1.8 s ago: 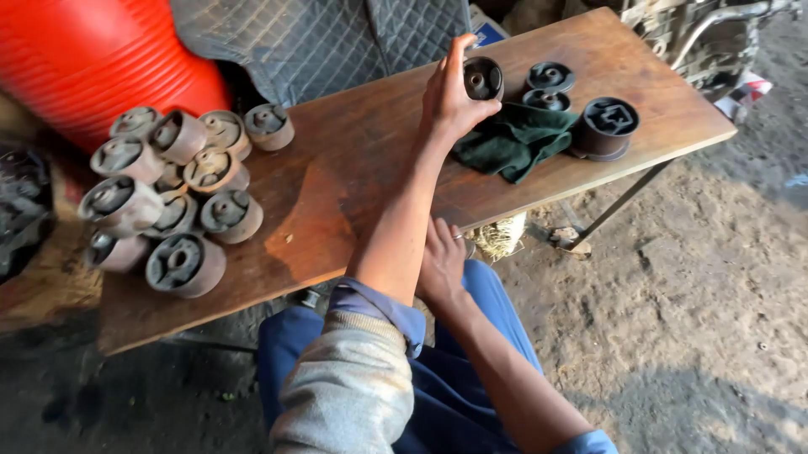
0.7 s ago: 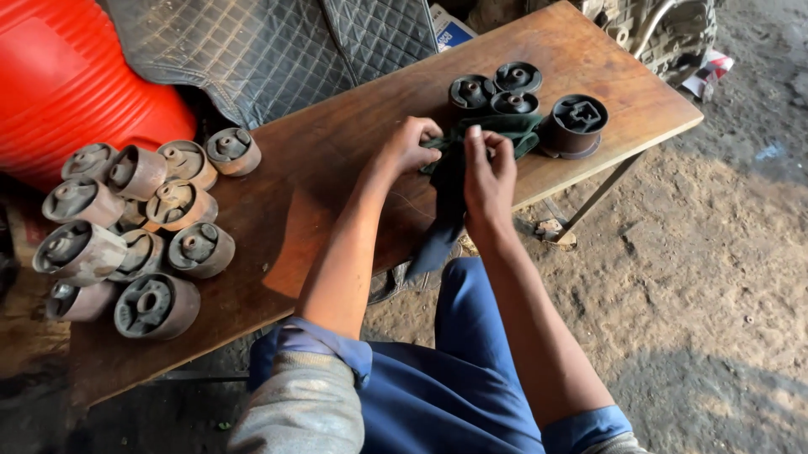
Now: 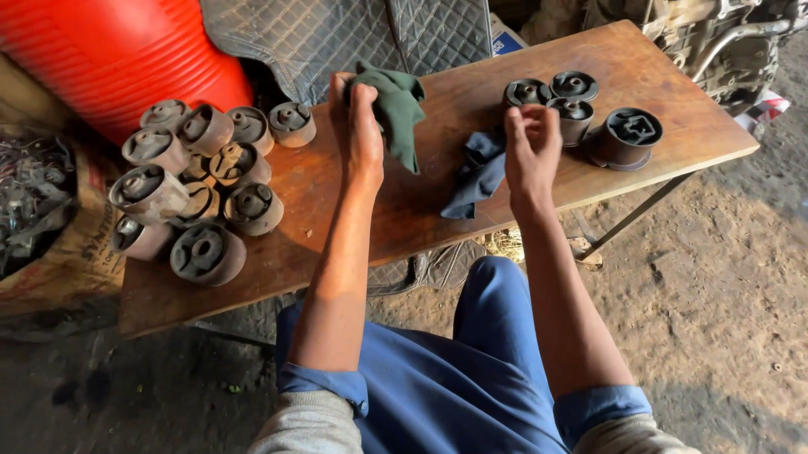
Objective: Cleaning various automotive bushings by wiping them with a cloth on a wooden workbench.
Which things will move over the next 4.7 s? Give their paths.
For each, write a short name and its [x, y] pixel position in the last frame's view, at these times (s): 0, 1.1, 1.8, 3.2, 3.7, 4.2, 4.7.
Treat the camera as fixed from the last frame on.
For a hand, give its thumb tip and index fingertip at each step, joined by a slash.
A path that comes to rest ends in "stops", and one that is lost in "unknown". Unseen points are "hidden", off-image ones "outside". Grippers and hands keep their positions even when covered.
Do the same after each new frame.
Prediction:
dark green cloth: [393, 107] [392, 179] [404, 182] [437, 182] [433, 181] [421, 175] [412, 170]
small rusty bushing: [254, 208] [254, 208] [303, 175] [354, 151] [345, 161] [333, 165] [342, 169]
left hand: [365, 92]/[363, 98] [294, 207]/[255, 185] [327, 179]/[288, 158] [339, 130]/[342, 155] [340, 141]/[334, 156] [325, 149]/[321, 168] [350, 156]/[329, 170]
right hand: [512, 109]/[517, 115] [384, 163]/[395, 161] [410, 158]/[412, 165] [371, 195]/[371, 184] [366, 196]/[372, 193] [358, 186]/[361, 194] [362, 179]/[360, 191]

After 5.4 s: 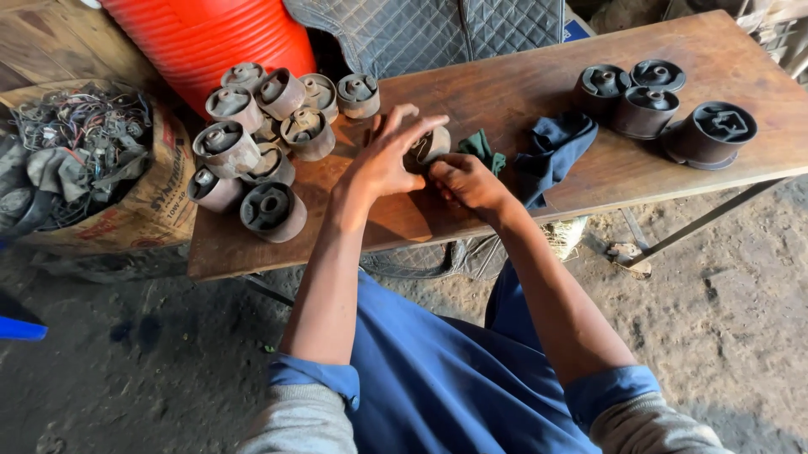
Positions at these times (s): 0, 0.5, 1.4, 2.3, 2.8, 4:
dark green cloth: [480, 151] [486, 152] [488, 146] [485, 146] [501, 143] [494, 135]
small rusty bushing: [428, 145] [410, 150] [407, 147] [403, 146] [406, 149] [410, 166]
left hand: [420, 184]/[440, 125] [421, 175]/[427, 149] [416, 160]/[425, 151] [429, 177]/[429, 153] [428, 169]/[431, 147] [425, 192]/[422, 138]
right hand: [432, 169]/[433, 180] [430, 166]/[430, 178] [427, 173]/[436, 172] [429, 164]/[432, 173] [456, 178]/[457, 165] [482, 135]/[478, 138]

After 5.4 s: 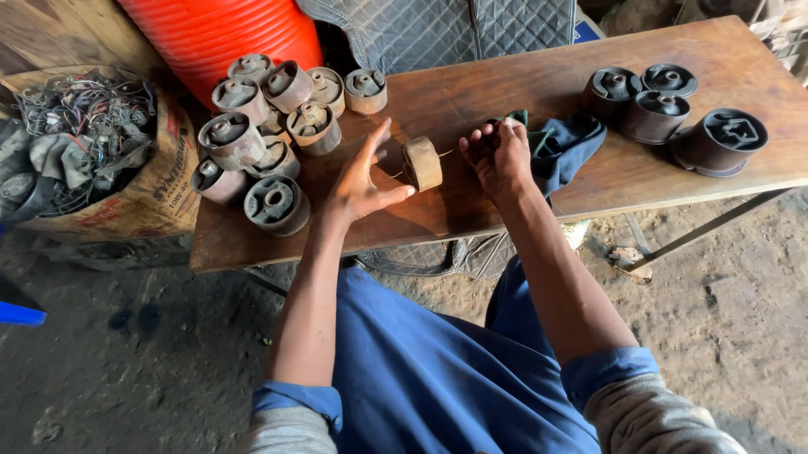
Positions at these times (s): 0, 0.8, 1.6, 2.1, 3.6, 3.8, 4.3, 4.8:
dark green cloth: [524, 134] [555, 130] [569, 125] [556, 126] [412, 152] [416, 144] [409, 177] [477, 157]
thin metal wire: [444, 153] [456, 138] hidden hidden hidden hidden hidden hidden
left hand: [408, 198]/[385, 124] [426, 195]/[417, 132] [427, 193]/[417, 129] [434, 190]/[409, 135] [424, 197]/[416, 154] [428, 192]/[416, 149] [427, 197]/[429, 158] [444, 154]/[410, 162]
right hand: [506, 120]/[503, 124] [538, 105]/[535, 110] [508, 116]/[516, 92] [531, 124]/[538, 113] [411, 150]/[408, 126] [413, 130]/[420, 132] [423, 186]/[410, 169] [479, 155]/[477, 136]

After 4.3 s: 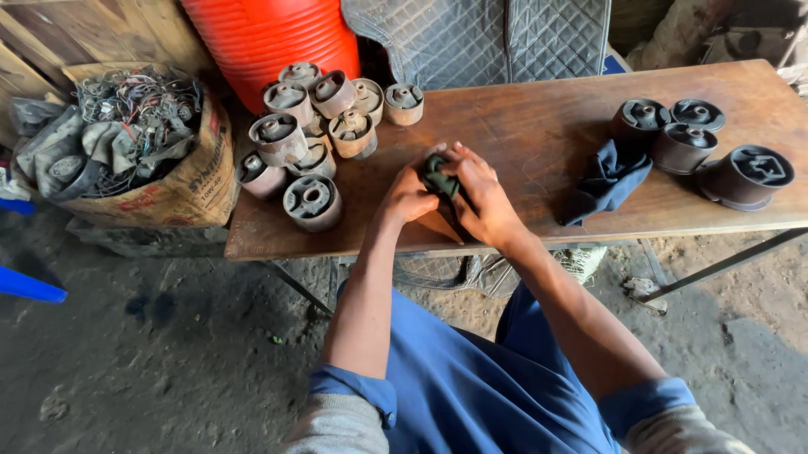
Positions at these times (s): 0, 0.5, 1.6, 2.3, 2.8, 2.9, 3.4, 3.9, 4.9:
dark green cloth: [441, 180] [506, 168] [457, 150] [507, 150] [506, 147] [506, 140] [437, 170] [453, 168] [510, 154]
left hand: [452, 203]/[457, 167] [475, 162]/[440, 169] [460, 182]/[443, 163] [464, 180]/[438, 163] [462, 183]/[441, 161] [462, 184]/[440, 161] [436, 176]/[433, 186] [448, 172]/[433, 155] [459, 180]/[439, 162]
right hand: [453, 191]/[443, 173] [508, 166]/[509, 148] [446, 143]/[449, 159] [527, 134]/[518, 117] [521, 126]/[514, 118] [518, 121]/[510, 112] [430, 168]/[434, 159] [439, 133]/[447, 160] [550, 132]/[536, 129]

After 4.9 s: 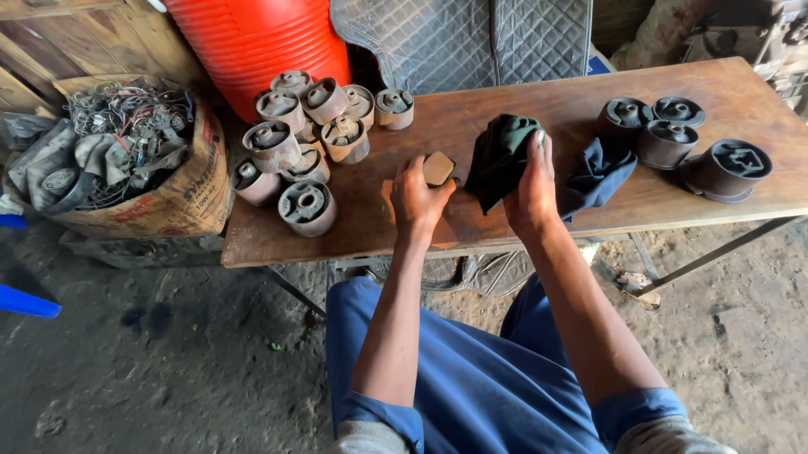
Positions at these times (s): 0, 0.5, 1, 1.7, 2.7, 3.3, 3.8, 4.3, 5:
dark green cloth: [499, 156] [420, 170] [455, 181] [501, 182] [473, 205] [462, 190] [448, 178] [454, 186] [465, 213]
small rusty bushing: [437, 169] [431, 173] [425, 178] [446, 177] [443, 184] [441, 183] [439, 186] [436, 188] [443, 181]
left hand: [449, 183]/[429, 166] [423, 173]/[423, 178] [430, 188]/[425, 171] [474, 199]/[444, 155] [458, 213]/[444, 157] [452, 211]/[447, 155] [453, 212]/[430, 162] [451, 214]/[442, 157] [435, 210]/[439, 156]
right hand: [536, 134]/[523, 131] [414, 177]/[414, 153] [428, 141]/[435, 162] [510, 163]/[521, 165] [466, 197]/[462, 177] [461, 192]/[453, 174] [444, 221]/[438, 210] [453, 188]/[447, 167] [457, 201]/[457, 185]

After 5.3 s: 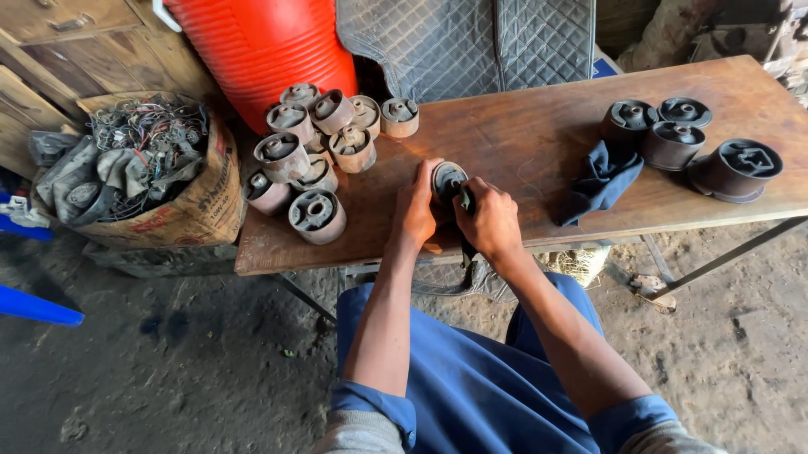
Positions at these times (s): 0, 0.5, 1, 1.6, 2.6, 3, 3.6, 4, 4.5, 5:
dark green cloth: [465, 206] [449, 210] [454, 191] [461, 213] [452, 211] [486, 210] [490, 207] [483, 206] [486, 206] [475, 211]
small rusty bushing: [447, 182] [446, 177] [440, 175] [444, 179] [442, 180] [442, 190] [466, 175] [462, 181] [456, 189] [452, 196]
left hand: [438, 208]/[440, 157] [445, 192]/[438, 163] [444, 196]/[438, 162] [435, 204]/[437, 158] [427, 202]/[435, 158] [472, 207]/[436, 178] [474, 155]/[435, 165] [472, 150]/[464, 175] [460, 144]/[468, 172] [461, 144]/[465, 170]
right hand: [459, 200]/[464, 189] [442, 202]/[438, 193] [450, 209]/[439, 171] [465, 221]/[455, 195] [454, 216]/[443, 195] [495, 212]/[493, 177] [485, 191]/[490, 171] [479, 186]/[481, 172] [481, 193]/[486, 182] [468, 182]/[469, 174]

